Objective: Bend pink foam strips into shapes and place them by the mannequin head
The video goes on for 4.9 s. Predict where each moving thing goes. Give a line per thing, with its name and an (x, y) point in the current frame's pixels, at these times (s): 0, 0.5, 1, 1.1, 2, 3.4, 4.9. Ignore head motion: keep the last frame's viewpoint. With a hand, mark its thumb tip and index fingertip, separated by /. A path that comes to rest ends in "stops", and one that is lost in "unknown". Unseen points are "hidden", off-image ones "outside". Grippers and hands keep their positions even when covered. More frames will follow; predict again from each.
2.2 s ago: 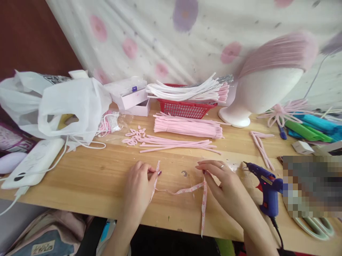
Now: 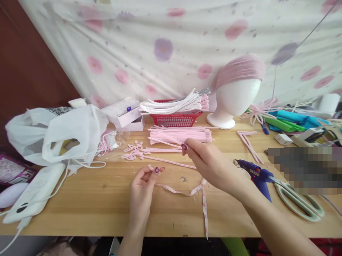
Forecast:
pink fuzzy strip: (170, 144) (203, 204) (209, 191) (198, 191) (195, 188) (200, 198) (216, 217)
pink patterned ribbon: (179, 193) (189, 194) (194, 199) (192, 204) (205, 179) (197, 216) (210, 212)
left hand: (158, 168)/(155, 172) (187, 177)/(169, 161) (188, 176)/(183, 179) (191, 179)/(186, 181) (195, 183)/(193, 180) (193, 179)/(189, 181) (187, 170)/(184, 171)
right hand: (186, 147)/(188, 157) (182, 194)/(180, 191) (208, 194)/(201, 201) (202, 198)/(197, 209) (200, 191)/(198, 200) (201, 198)/(197, 215) (196, 191)/(189, 200)

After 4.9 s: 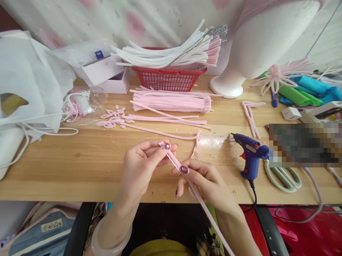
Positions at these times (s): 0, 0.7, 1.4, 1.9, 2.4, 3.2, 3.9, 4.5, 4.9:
pink fuzzy strip: (197, 195) (188, 188) (188, 193) (183, 195) (184, 185) (186, 183) (187, 192) (188, 185) (189, 189)
pink patterned ribbon: (191, 189) (188, 195) (189, 216) (185, 216) (183, 209) (182, 204) (176, 211) (176, 205) (177, 198)
left hand: (172, 143)/(168, 144) (168, 131)/(164, 131) (169, 125)/(167, 124) (169, 128)/(165, 129) (167, 127)/(164, 126) (169, 127)/(160, 110) (164, 130)/(157, 111) (165, 132)/(157, 113) (173, 137)/(164, 118)
right hand: (179, 166)/(171, 174) (172, 169)/(165, 162) (174, 163)/(170, 164) (176, 163)/(171, 172) (174, 162)/(172, 171) (186, 153)/(168, 154) (175, 160)/(163, 161) (175, 157)/(165, 165) (173, 152)/(165, 161)

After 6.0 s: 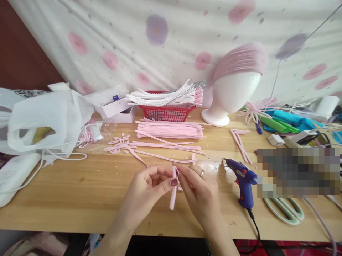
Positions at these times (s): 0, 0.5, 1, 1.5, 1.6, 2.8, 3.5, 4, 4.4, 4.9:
pink fuzzy strip: (174, 192) (174, 203) (166, 181) (162, 185) (161, 187) (154, 186) (156, 187) (155, 195) (157, 205) (156, 191)
left hand: (179, 177)/(175, 176) (171, 173)/(169, 178) (160, 170)/(161, 182) (154, 174)/(152, 179) (152, 175)/(150, 179) (142, 167)/(147, 168) (154, 178)/(158, 179) (151, 188)/(155, 191) (141, 181)/(149, 187) (148, 177)/(152, 179)
right hand: (181, 172)/(173, 167) (175, 188)/(164, 168) (170, 188)/(164, 180) (168, 190)/(172, 210) (166, 193)/(171, 213) (162, 196)/(161, 211) (164, 198)/(167, 213) (164, 207)/(174, 223) (161, 212)/(173, 234) (160, 197)/(162, 212)

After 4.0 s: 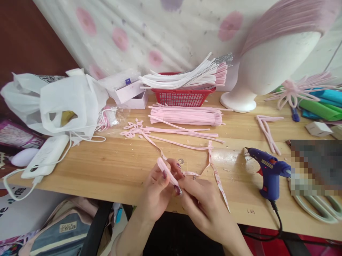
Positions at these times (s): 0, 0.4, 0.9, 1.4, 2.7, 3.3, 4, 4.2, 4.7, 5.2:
pink fuzzy strip: (172, 178) (174, 188) (173, 175) (170, 177) (169, 164) (171, 174) (186, 193) (185, 194) (189, 195) (199, 196)
left hand: (168, 171)/(171, 174) (159, 164)/(166, 170) (165, 160)/(169, 163) (165, 158)/(165, 160) (177, 165)/(171, 160) (166, 157)/(159, 148) (175, 164)/(179, 169) (172, 161)/(178, 168) (176, 159)/(179, 165) (179, 180)/(183, 179)
right hand: (180, 190)/(191, 205) (178, 194)/(190, 215) (176, 180)/(178, 194) (175, 182)/(179, 203) (177, 171)/(175, 190) (174, 175)/(180, 197) (178, 176)/(178, 189) (179, 179)/(177, 190) (178, 172)/(176, 186) (188, 184)/(194, 197)

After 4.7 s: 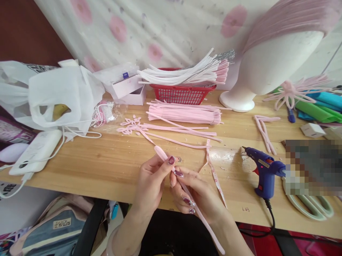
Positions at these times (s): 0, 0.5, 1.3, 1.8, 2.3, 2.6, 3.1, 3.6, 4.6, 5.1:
pink fuzzy strip: (188, 193) (197, 196) (200, 206) (208, 204) (211, 207) (221, 202) (185, 173) (221, 201) (224, 208) (192, 182)
left hand: (175, 157)/(178, 163) (178, 179)/(181, 178) (178, 193)/(187, 205) (179, 194)/(175, 219) (181, 193)/(179, 215) (186, 191)/(185, 211) (194, 183)/(188, 191) (186, 190)/(185, 202) (192, 205)/(184, 208) (200, 192)/(191, 197)
right hand: (176, 170)/(174, 185) (186, 183)/(192, 196) (195, 194)/(209, 211) (197, 195)/(212, 211) (203, 199)/(215, 217) (205, 196)/(210, 213) (197, 189)/(197, 203) (203, 191)/(211, 205) (207, 205)/(212, 221) (202, 193)/(210, 209)

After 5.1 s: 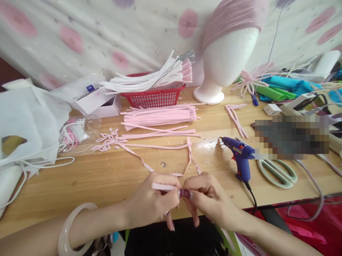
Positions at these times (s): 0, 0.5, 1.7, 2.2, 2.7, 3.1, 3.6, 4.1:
pink fuzzy strip: (174, 189) (177, 179) (177, 192) (177, 187) (190, 213) (186, 210) (172, 230) (178, 226)
left hand: (181, 197)/(173, 206) (173, 181)/(175, 183) (164, 189)/(150, 207) (158, 189)/(155, 196) (154, 205)/(150, 210) (149, 198)/(150, 205) (148, 183)/(146, 199) (165, 189)/(167, 195)
right hand: (184, 197)/(194, 212) (183, 182)/(182, 201) (179, 197)/(189, 216) (183, 192)/(181, 209) (176, 191)/(185, 218) (176, 191)/(174, 216) (162, 219)/(167, 245) (167, 208)/(172, 237)

